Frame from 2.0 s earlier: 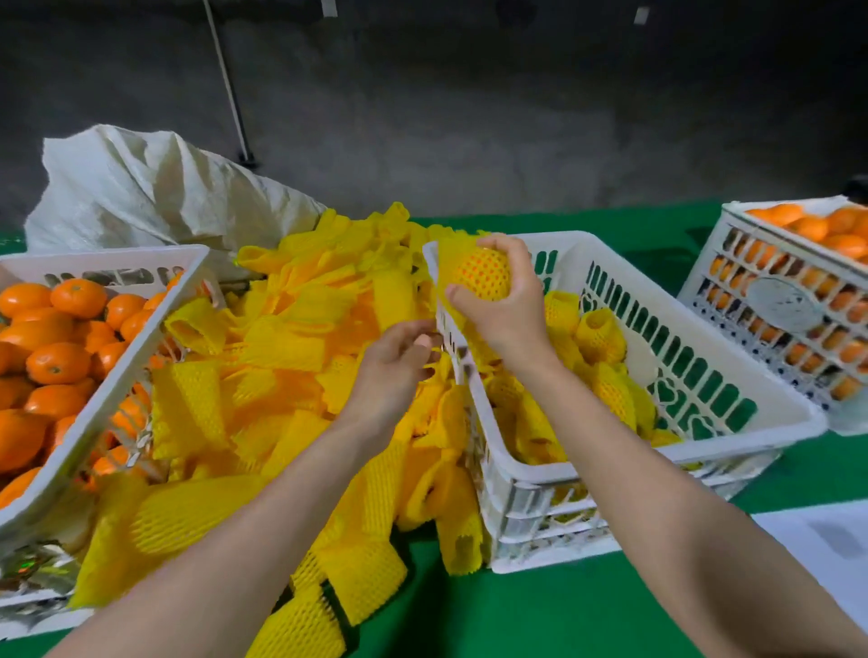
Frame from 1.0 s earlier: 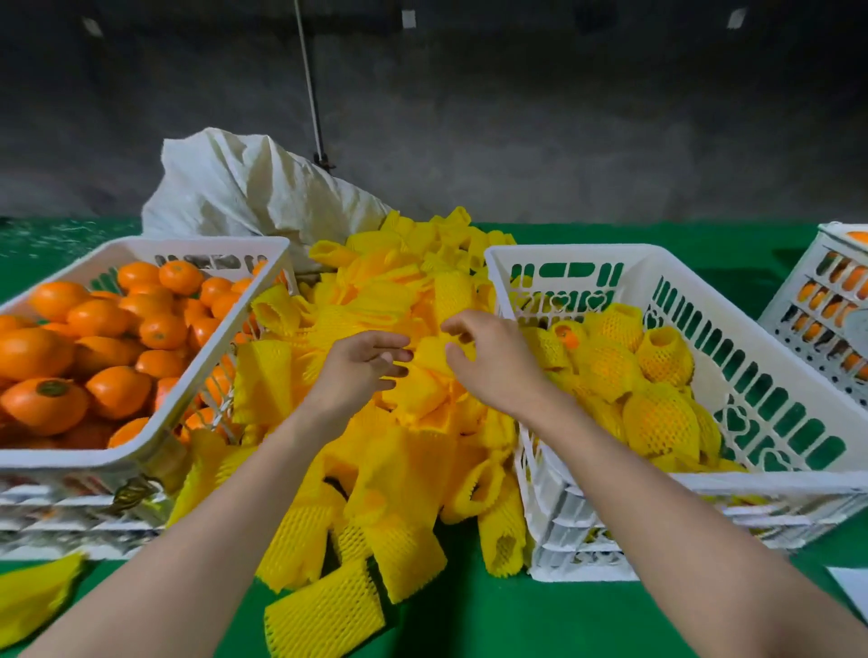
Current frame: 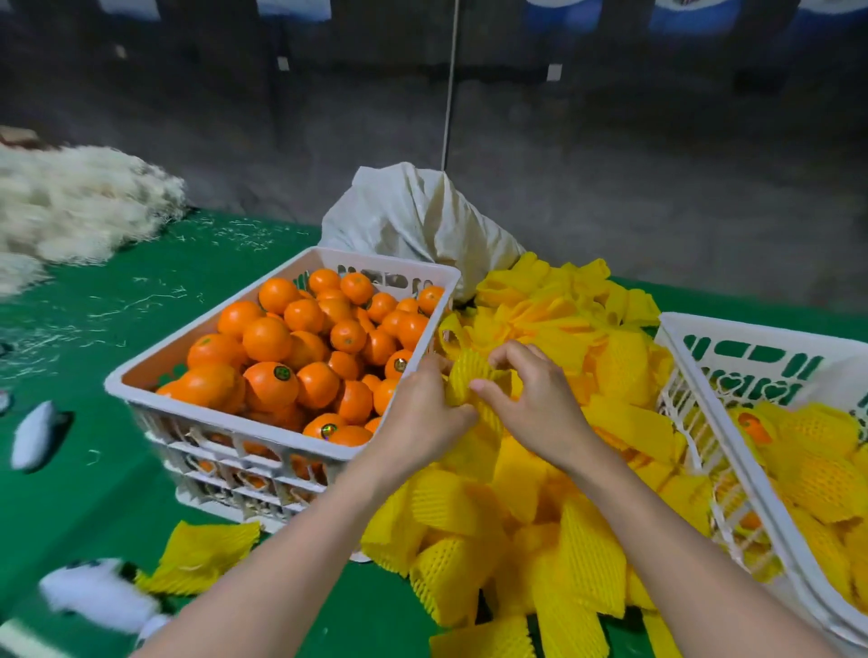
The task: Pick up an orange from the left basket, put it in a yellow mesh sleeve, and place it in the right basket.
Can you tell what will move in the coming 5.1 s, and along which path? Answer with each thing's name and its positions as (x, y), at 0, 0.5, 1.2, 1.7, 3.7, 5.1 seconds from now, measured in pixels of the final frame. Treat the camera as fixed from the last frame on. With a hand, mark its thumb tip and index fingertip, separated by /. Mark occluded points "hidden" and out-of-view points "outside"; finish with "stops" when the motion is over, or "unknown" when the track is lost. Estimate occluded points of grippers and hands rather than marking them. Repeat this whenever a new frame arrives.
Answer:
orange: (271, 385) (269, 378) (419, 322) (506, 395) (555, 426) (571, 430)
yellow mesh sleeve: (471, 393) (410, 398) (450, 417) (535, 487) (557, 423) (555, 428)
left hand: (476, 400)/(458, 365) (321, 381)/(321, 360) (435, 369)/(425, 290) (513, 378)/(512, 356) (532, 371)/(520, 421) (542, 368)/(580, 405)
right hand: (469, 383)/(484, 372) (421, 353)/(415, 344) (482, 379)/(467, 370) (536, 429)/(519, 419) (559, 413)/(542, 416) (591, 392)/(572, 374)

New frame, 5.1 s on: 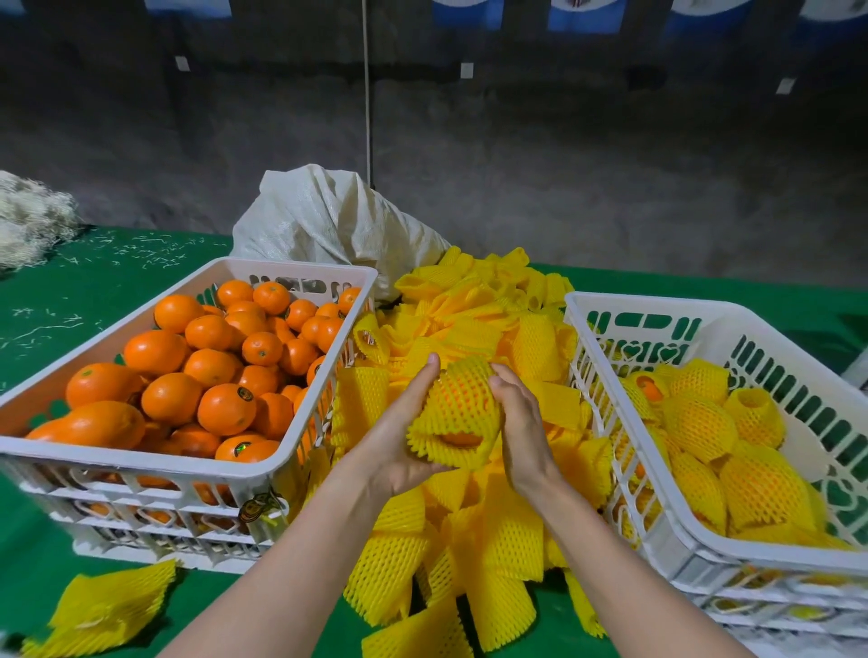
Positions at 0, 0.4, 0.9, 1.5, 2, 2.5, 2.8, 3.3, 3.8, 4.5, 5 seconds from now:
orange: (458, 414) (473, 422) (460, 428) (468, 421) (523, 422) (681, 407) (722, 357) (607, 343) hidden hidden hidden
yellow mesh sleeve: (456, 414) (472, 432) (462, 424) (468, 424) (521, 429) (677, 413) (722, 360) (606, 340) hidden hidden hidden
left hand: (437, 357)/(480, 389) (465, 365)/(488, 383) (462, 364)/(490, 392) (452, 353)/(472, 390) (496, 373)/(511, 372) (608, 366)/(640, 364) (676, 398)/(662, 386) (622, 402)/(637, 391) (632, 389)/(651, 387) (416, 410)/(423, 399) (416, 428)/(392, 444)
right hand: (484, 375)/(467, 360) (496, 349)/(515, 391) (477, 348)/(487, 385) (474, 379)/(472, 352) (492, 438)/(519, 377) (650, 412)/(673, 380) (701, 344)/(725, 340) (595, 355)/(616, 336) (593, 343)/(594, 334) (523, 359)/(520, 357) (414, 430)/(412, 401)

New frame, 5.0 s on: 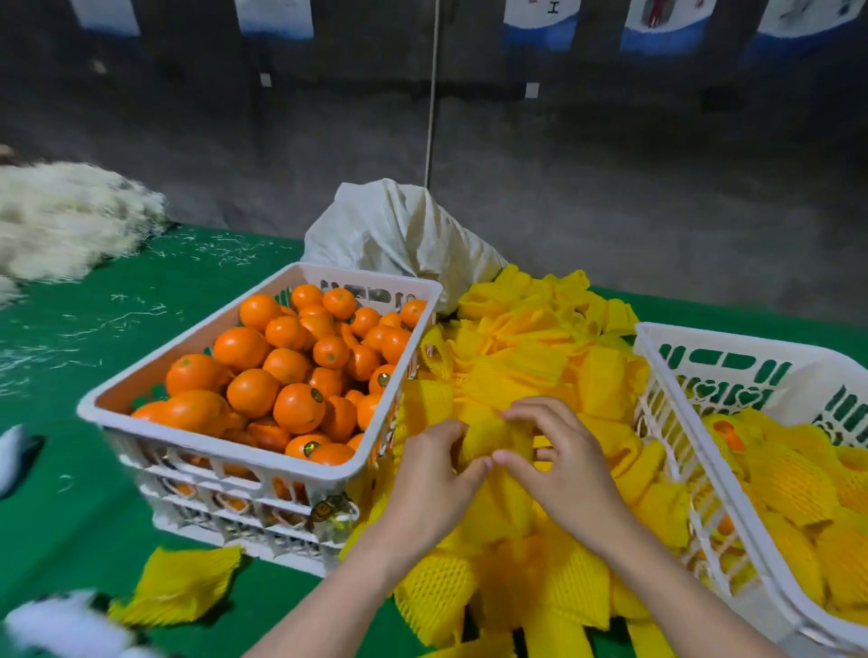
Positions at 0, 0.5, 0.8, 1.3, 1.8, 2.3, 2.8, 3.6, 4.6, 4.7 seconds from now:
orange: (298, 407) (298, 407) (304, 409) (430, 349) (525, 413) (516, 415) (513, 413) (516, 440) (525, 454) (527, 455)
yellow mesh sleeve: (491, 461) (451, 438) (462, 438) (469, 454) (521, 514) (552, 478) (558, 478) (520, 457) (531, 462) (532, 463)
left hand: (492, 451)/(469, 465) (338, 379)/(335, 352) (300, 422)/(319, 380) (440, 355)/(439, 309) (509, 405)/(521, 388) (526, 396)/(517, 383) (540, 434)/(516, 367) (486, 380)/(544, 407) (504, 394)/(510, 439) (504, 399)/(496, 454)
right hand: (490, 453)/(494, 424) (467, 409)/(477, 402) (481, 409)/(488, 404) (489, 410)/(502, 408) (523, 458)/(520, 443) (546, 427)/(544, 422) (542, 405)/(538, 412) (564, 388)/(554, 406) (560, 409)/(513, 416) (559, 402)/(517, 413)

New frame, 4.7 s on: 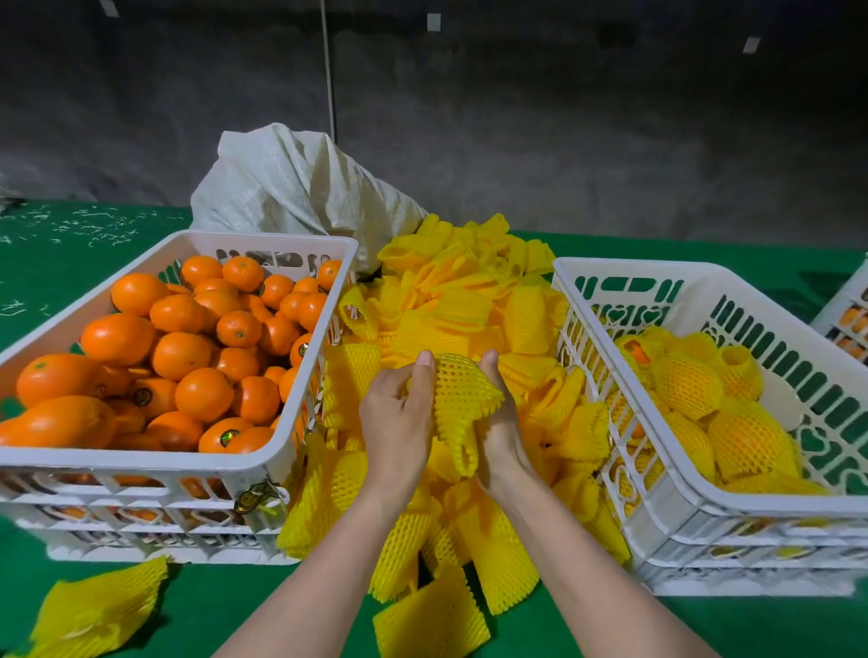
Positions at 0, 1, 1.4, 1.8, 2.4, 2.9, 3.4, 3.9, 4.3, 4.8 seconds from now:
orange: (456, 403) (460, 413) (461, 419) (478, 442) (532, 409) (681, 322) (606, 307) hidden hidden hidden
yellow mesh sleeve: (462, 410) (459, 411) (457, 428) (475, 449) (532, 409) (678, 332) (605, 307) hidden hidden hidden
left hand: (425, 351)/(424, 408) (426, 348)/(452, 385) (468, 364)/(493, 386) (491, 386)/(507, 412) (516, 349)/(533, 368) (623, 346)/(641, 339) (635, 366)/(648, 349) (591, 352)/(607, 340) (421, 401)/(433, 388) (450, 401)/(433, 389)
right hand: (482, 345)/(445, 362) (476, 362)/(460, 377) (485, 358)/(493, 392) (494, 363)/(494, 403) (515, 430)/(524, 368) (654, 322)/(673, 284) (591, 323)/(610, 295) (591, 292)/(587, 278) (502, 443)/(468, 409) (505, 373)/(517, 349)

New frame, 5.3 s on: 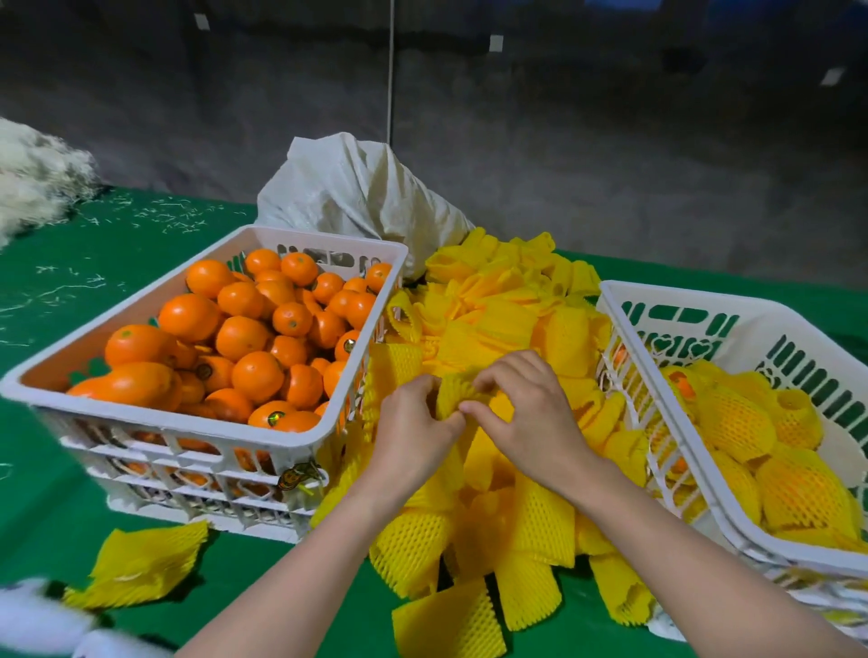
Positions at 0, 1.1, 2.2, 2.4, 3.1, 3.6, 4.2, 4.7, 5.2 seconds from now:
orange: hidden (300, 360) (481, 375) (486, 372) (480, 383) (486, 395) (497, 402) (487, 410) (498, 419)
yellow mesh sleeve: (458, 397) (420, 403) (514, 453) (518, 433) (535, 420) (481, 415) (506, 411) (489, 424) (498, 416)
left hand: (459, 408)/(438, 418) (309, 341)/(316, 331) (497, 372)/(493, 358) (482, 370)/(498, 365) (483, 365)/(492, 354) (464, 355)/(513, 376) (469, 345)/(496, 355) (464, 337)/(454, 396) (467, 347)/(475, 380)
right hand: (459, 405)/(473, 390) (436, 362)/(451, 356) (500, 388)/(506, 385) (512, 373)/(523, 370) (523, 381)/(525, 379) (511, 360)/(507, 397) (523, 352)/(503, 361) (508, 355)/(481, 380) (499, 374)/(490, 392)

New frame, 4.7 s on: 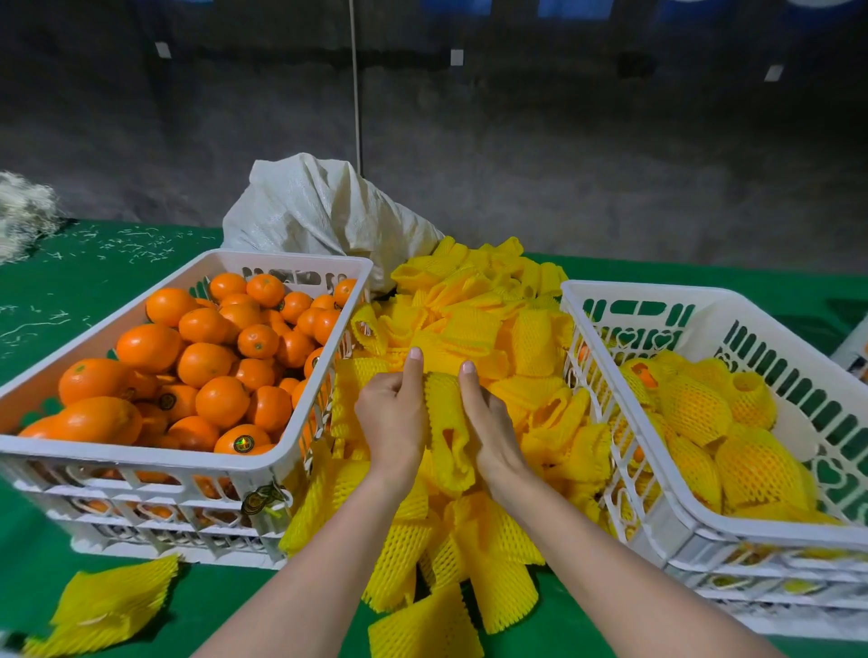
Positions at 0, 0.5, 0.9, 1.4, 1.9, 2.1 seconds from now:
orange: (445, 417) (456, 424) (457, 427) (465, 416) (467, 418) (492, 403)
yellow mesh sleeve: (448, 430) (456, 421) (457, 423) (463, 427) (467, 420) (492, 406)
left hand: (417, 347)/(408, 405) (423, 356)/(432, 388) (428, 349)/(432, 400) (464, 364)/(494, 393) (464, 363)/(486, 366) (445, 348)/(490, 360)
right hand: (462, 360)/(442, 387) (455, 380)/(444, 398) (459, 382)/(449, 404) (482, 353)/(506, 395) (473, 402)/(476, 359) (469, 415)/(485, 364)

